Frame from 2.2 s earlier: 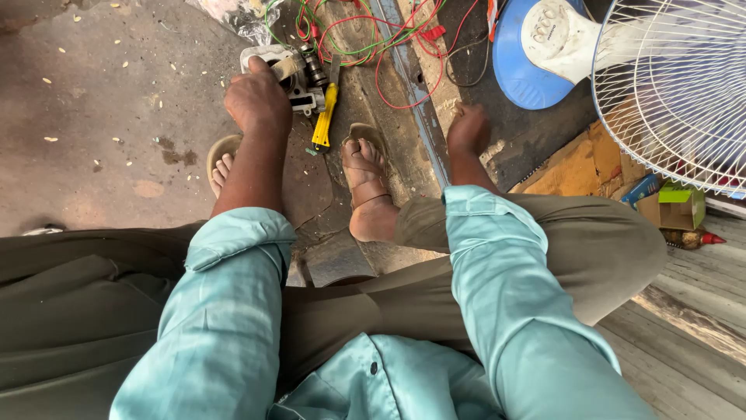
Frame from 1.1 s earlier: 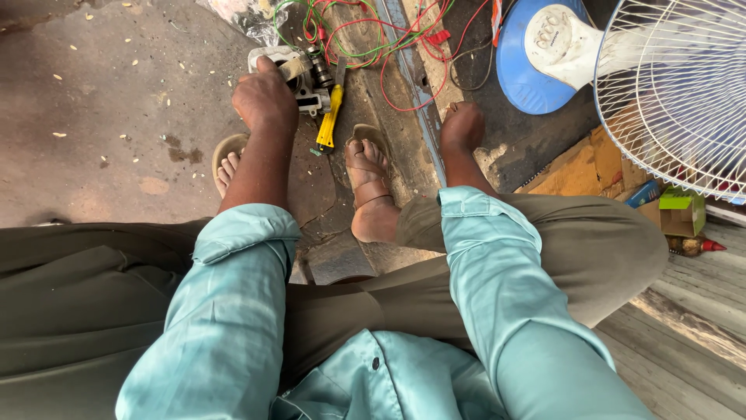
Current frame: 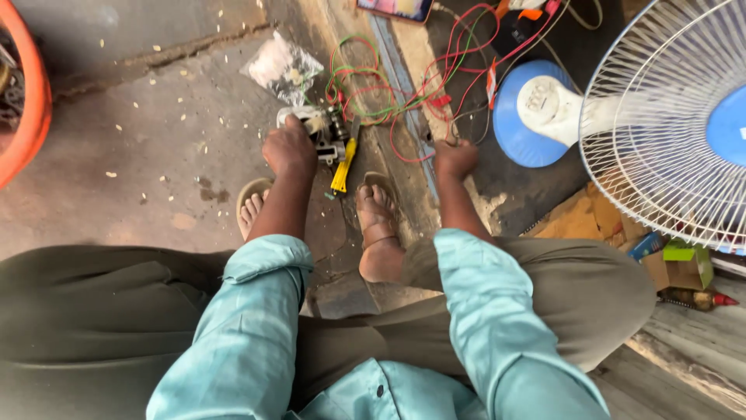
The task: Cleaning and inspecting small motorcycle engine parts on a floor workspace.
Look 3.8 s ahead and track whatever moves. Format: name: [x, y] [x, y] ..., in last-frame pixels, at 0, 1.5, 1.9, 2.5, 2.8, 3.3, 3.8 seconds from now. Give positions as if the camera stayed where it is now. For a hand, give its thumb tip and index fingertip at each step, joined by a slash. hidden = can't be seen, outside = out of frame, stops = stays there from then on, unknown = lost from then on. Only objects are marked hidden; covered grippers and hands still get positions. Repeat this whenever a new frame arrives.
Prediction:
thin orange-handled scraper tool: hidden [337, 127] [346, 159] [335, 140] [318, 121] [314, 117] [313, 114]
left hand: [300, 135]/[289, 130] [292, 132]/[285, 127] [285, 128]/[275, 120] [282, 125]/[268, 99] [284, 121]/[271, 106] [286, 123]/[271, 101] [285, 122]/[273, 115]
right hand: [439, 138]/[445, 140] [315, 40]/[305, 47] [339, 131]/[331, 125] [334, 127]/[334, 138] [309, 120]/[315, 100] [312, 116]/[313, 107] [312, 116]/[314, 108]

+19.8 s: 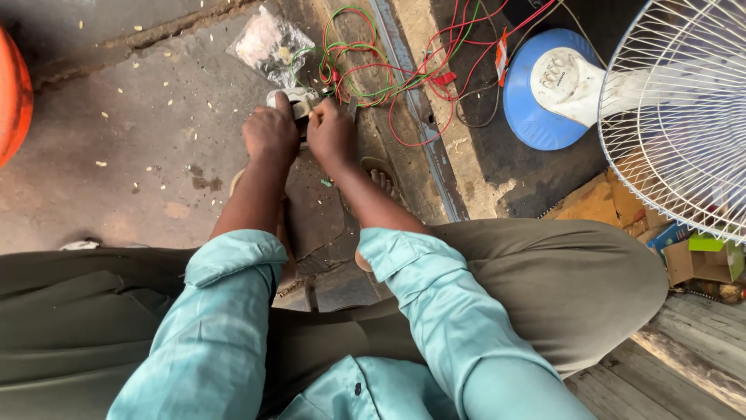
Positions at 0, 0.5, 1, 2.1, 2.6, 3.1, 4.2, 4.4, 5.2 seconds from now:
thin orange-handled scraper tool: [312, 114] [309, 115] [329, 157] [316, 119] [314, 120] [311, 125] [318, 122] [315, 122] [321, 117]
left hand: [290, 124]/[276, 108] [290, 124]/[273, 105] [295, 115]/[272, 103] [297, 122]/[279, 105] [302, 123]/[275, 101] [283, 116]/[270, 87] [292, 115]/[279, 110] stops

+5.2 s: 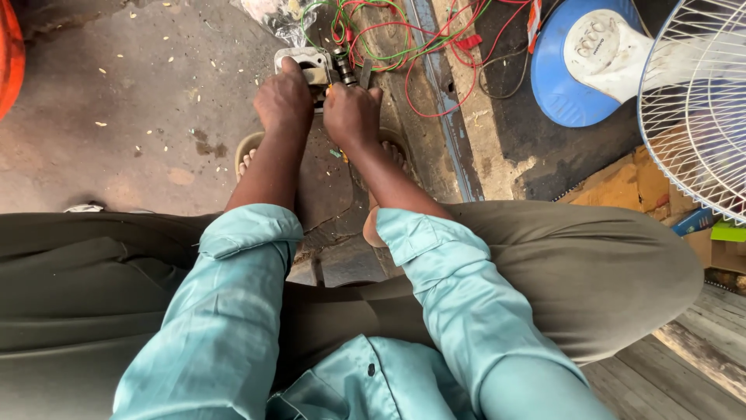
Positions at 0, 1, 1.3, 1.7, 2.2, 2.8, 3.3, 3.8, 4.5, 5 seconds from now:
thin orange-handled scraper tool: [329, 92] [331, 145] [331, 146] [322, 155] stops

